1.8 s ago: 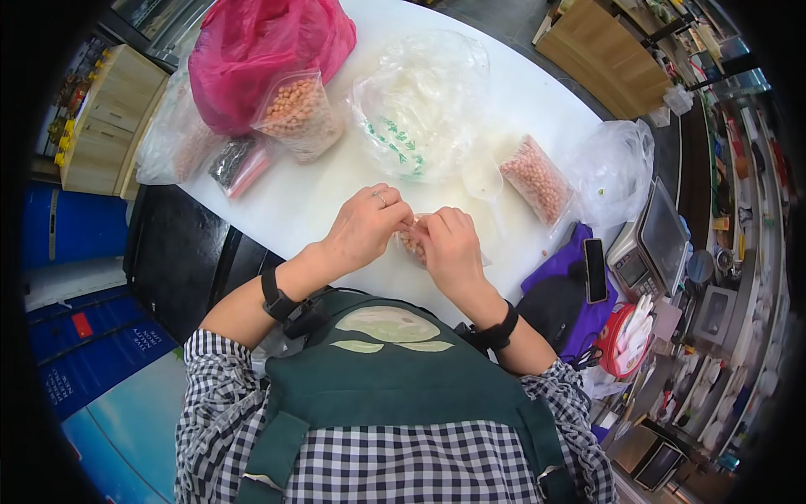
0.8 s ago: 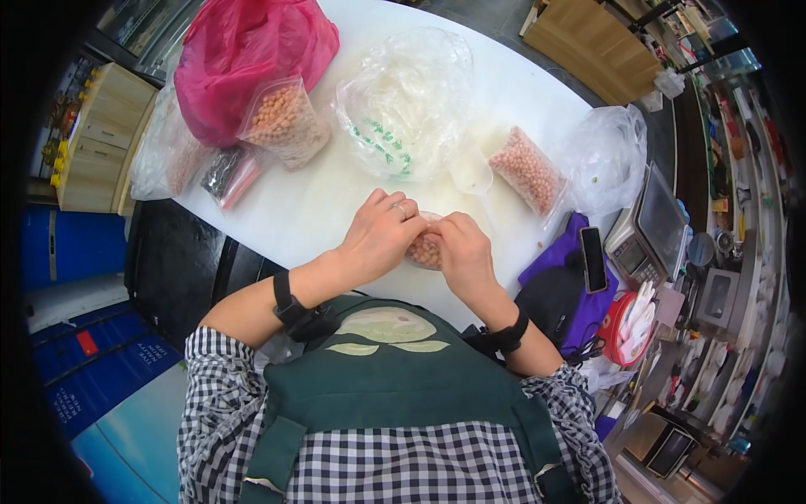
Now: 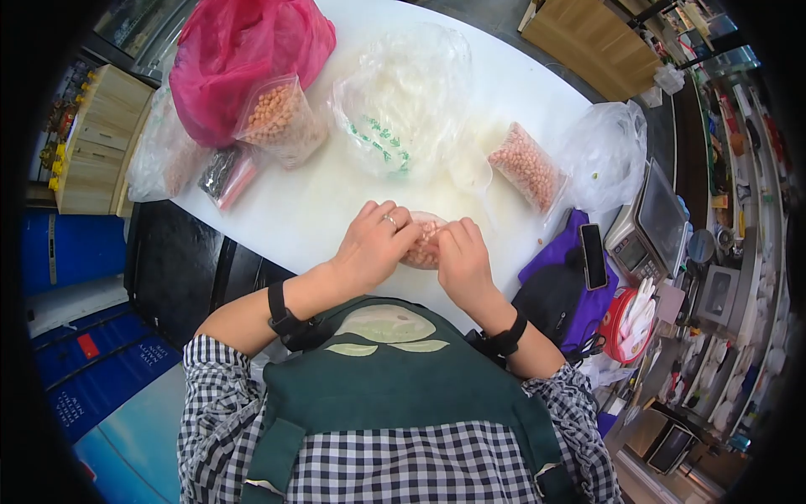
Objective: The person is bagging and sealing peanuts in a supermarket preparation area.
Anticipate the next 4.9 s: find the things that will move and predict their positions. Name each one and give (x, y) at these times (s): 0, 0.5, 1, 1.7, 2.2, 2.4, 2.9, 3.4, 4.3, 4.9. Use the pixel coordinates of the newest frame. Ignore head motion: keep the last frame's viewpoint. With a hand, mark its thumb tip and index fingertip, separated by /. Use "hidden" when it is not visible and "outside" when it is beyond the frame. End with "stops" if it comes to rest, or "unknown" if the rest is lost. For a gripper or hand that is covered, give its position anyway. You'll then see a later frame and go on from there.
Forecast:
clear zip bag of peanuts: (424, 241) (436, 241) (427, 252) (425, 245) (421, 245) (427, 248) (432, 248) (435, 257) stops
left hand: (406, 244)/(410, 237) (421, 240)/(421, 236) (408, 258)/(407, 251) (417, 251)/(415, 246) (407, 251)/(420, 237) (415, 255)/(422, 243) (417, 255)/(424, 244) (426, 258)/(426, 247) (429, 261)/(432, 253) (428, 257)/(436, 246)
right hand: (436, 251)/(438, 249) (454, 256)/(458, 238) (455, 259)/(458, 255) (435, 267)/(437, 247) (434, 250)/(434, 238) (436, 256)/(434, 246) (442, 252)/(442, 245) (444, 266)/(445, 254) (455, 263)/(454, 258) (454, 263)/(452, 252)

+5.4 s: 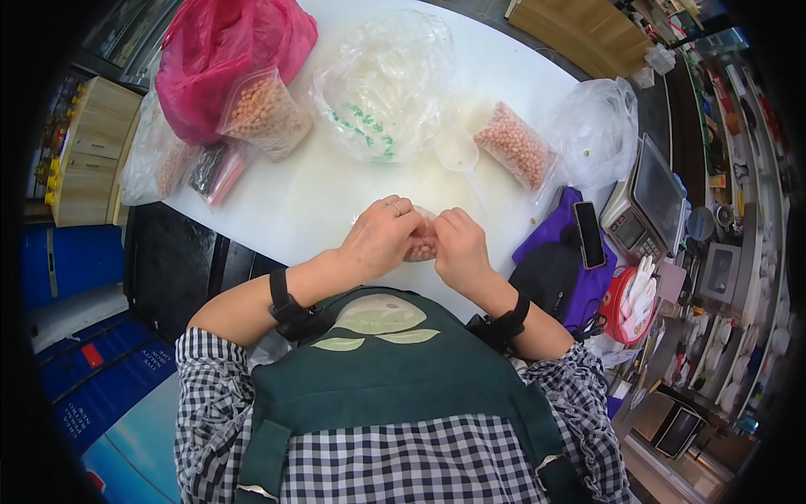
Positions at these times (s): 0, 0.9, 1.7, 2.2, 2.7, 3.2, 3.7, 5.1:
clear zip bag of peanuts: (421, 236) (427, 236) (419, 232) (417, 232) (427, 232) (433, 234) (438, 237) (420, 232)
left hand: (414, 242)/(417, 230) (430, 245)/(425, 229) (403, 233)/(408, 228) (402, 234)/(414, 223) (419, 236)/(423, 227) (427, 237)/(428, 227) (441, 242)/(437, 232) (408, 234)/(406, 227)
right hand: (435, 239)/(435, 235) (443, 240)/(447, 239) (437, 236)/(436, 231) (429, 233)/(426, 227) (445, 241)/(447, 229) (443, 236)/(445, 231) (454, 237)/(458, 237) (452, 241)/(458, 239)

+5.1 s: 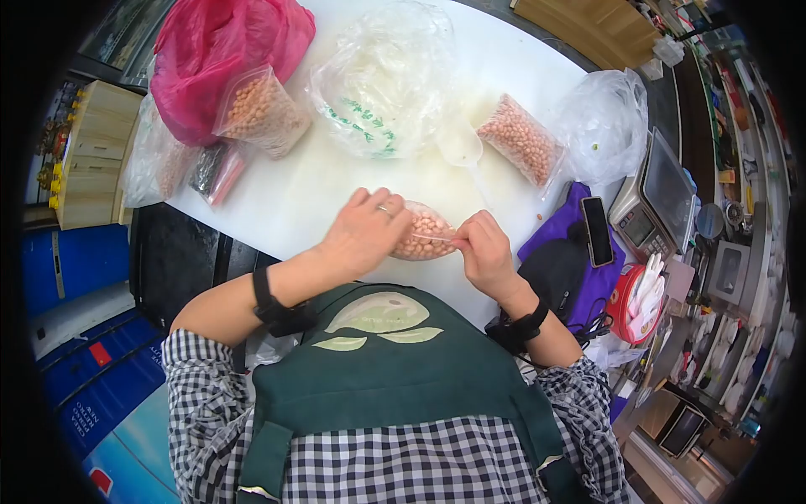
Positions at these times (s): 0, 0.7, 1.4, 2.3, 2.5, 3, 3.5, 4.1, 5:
clear zip bag of peanuts: (421, 232) (404, 231) (403, 231) (384, 236) (394, 230) (533, 231) (519, 177) stops
clear zip bag of peanuts: (262, 111) (262, 111) (262, 111) (262, 111) (262, 111) (262, 111) (257, 110) (330, 224) (382, 251)
left hand: (408, 234)/(406, 227) (376, 231)/(372, 222) (363, 229)/(361, 222) (379, 261)/(379, 197) (383, 253)/(378, 188) (262, 157)/(233, 139) (249, 119)/(236, 119) (318, 215)/(308, 212) (375, 257)/(365, 252)
right hand: (454, 241)/(459, 239) (430, 240)/(438, 237) (426, 243)/(438, 239) (410, 275)/(397, 208) (410, 262)/(397, 205) (525, 249)/(545, 209) (538, 200)/(556, 160) (381, 215)/(378, 181) (394, 269)/(395, 255)

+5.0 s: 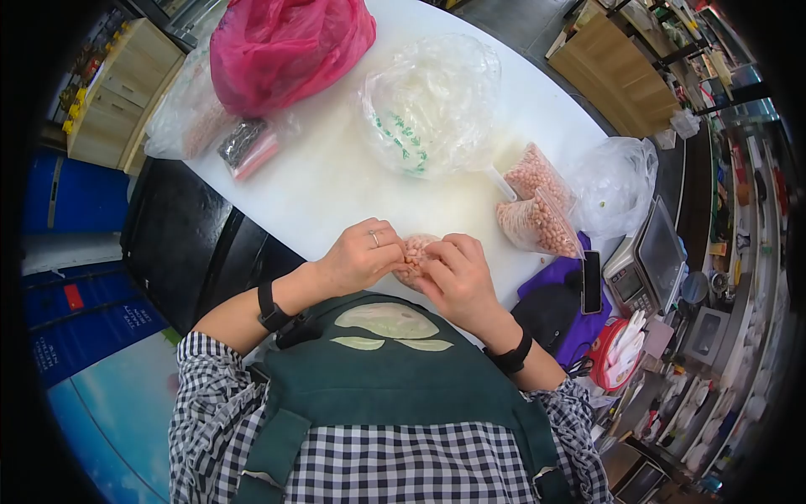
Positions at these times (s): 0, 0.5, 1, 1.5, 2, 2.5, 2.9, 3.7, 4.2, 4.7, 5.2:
clear zip bag of peanuts: (417, 261) (416, 256) (412, 257) (413, 255) (436, 259) (425, 264) (428, 259) (425, 269) (430, 278) (430, 266) (420, 263)
left hand: (402, 266)/(397, 259) (395, 256)/(397, 242) (398, 252)/(392, 242) (388, 246)/(384, 242) (390, 263)/(396, 235) (411, 293)/(424, 225) (398, 293)/(416, 224) (384, 277)/(378, 268) (383, 275)/(375, 272) (389, 273)/(380, 264) (404, 271)/(402, 263)
right hand: (420, 280)/(426, 267) (420, 258)/(423, 253) (411, 260)/(414, 252) (400, 256)/(405, 248) (447, 281)/(460, 239) (418, 291)/(444, 232) (449, 291)/(481, 242) (464, 278)/(471, 286) (468, 284)/(475, 289) (473, 276)/(482, 275) (421, 280)/(425, 269)

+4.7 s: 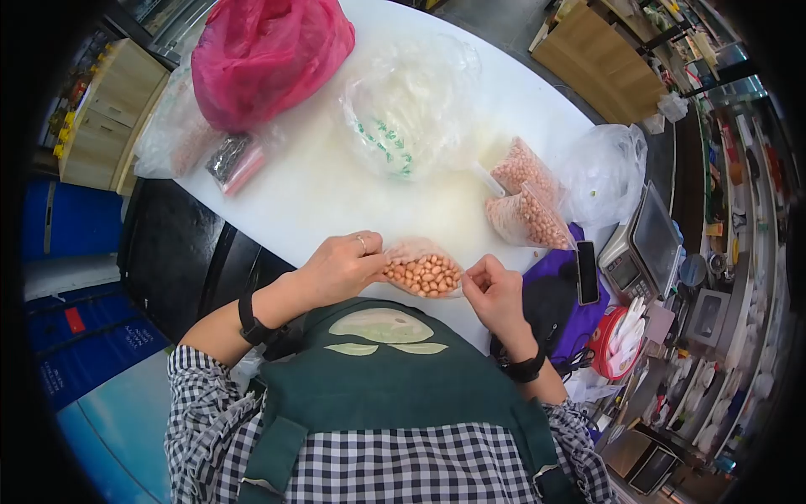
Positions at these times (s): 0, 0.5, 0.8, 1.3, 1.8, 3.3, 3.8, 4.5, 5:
clear zip bag of peanuts: (419, 268) (409, 265) (411, 260) (405, 261) (403, 259) (417, 254) (415, 258) (424, 261) (418, 269)
clear zip bag of peanuts: (524, 170) (524, 170) (524, 170) (524, 170) (524, 170) (524, 170) (524, 170) (526, 179) (564, 154)
left hand: (379, 277)/(369, 269) (395, 275)/(391, 267) (399, 258)/(396, 252) (389, 251)/(399, 245) (385, 256)/(382, 249) (401, 254)/(400, 247) (395, 260)/(393, 253) (413, 271)/(425, 242) (408, 282)/(420, 254)
right hand: (464, 275)/(473, 273) (412, 283)/(414, 271) (417, 258)/(421, 255) (409, 259)/(410, 247) (407, 259)/(408, 253) (436, 266)/(441, 261) (439, 275)/(449, 270) (551, 199)/(541, 210) (576, 147)/(572, 165)

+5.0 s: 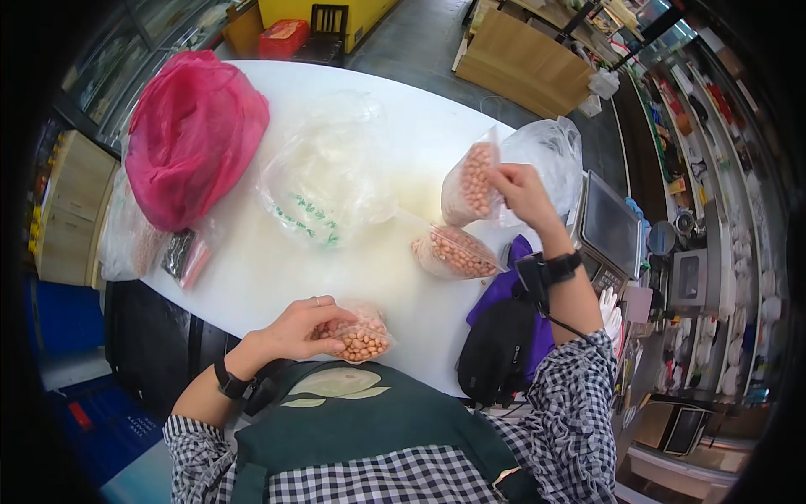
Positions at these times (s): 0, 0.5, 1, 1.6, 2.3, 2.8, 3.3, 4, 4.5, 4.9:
clear zip bag of peanuts: (472, 184) (392, 257) (367, 272) (377, 275) (385, 262) (375, 263) stops
left hand: (344, 349)/(351, 320) (345, 361)/(354, 336) (356, 292)/(358, 288) (376, 266)/(377, 287) (372, 259)/(373, 277) (339, 338)/(338, 331) (332, 316)/(331, 314) (337, 311)/(335, 309) stops
right hand: (483, 173)/(486, 191) (426, 224)/(440, 250) (381, 275)/(392, 272) (380, 269)/(394, 279) (407, 253)/(421, 255) (368, 378)/(352, 366) (341, 352)/(325, 333) (334, 342)/(334, 332) (338, 322)/(340, 310) (385, 254)/(393, 251)

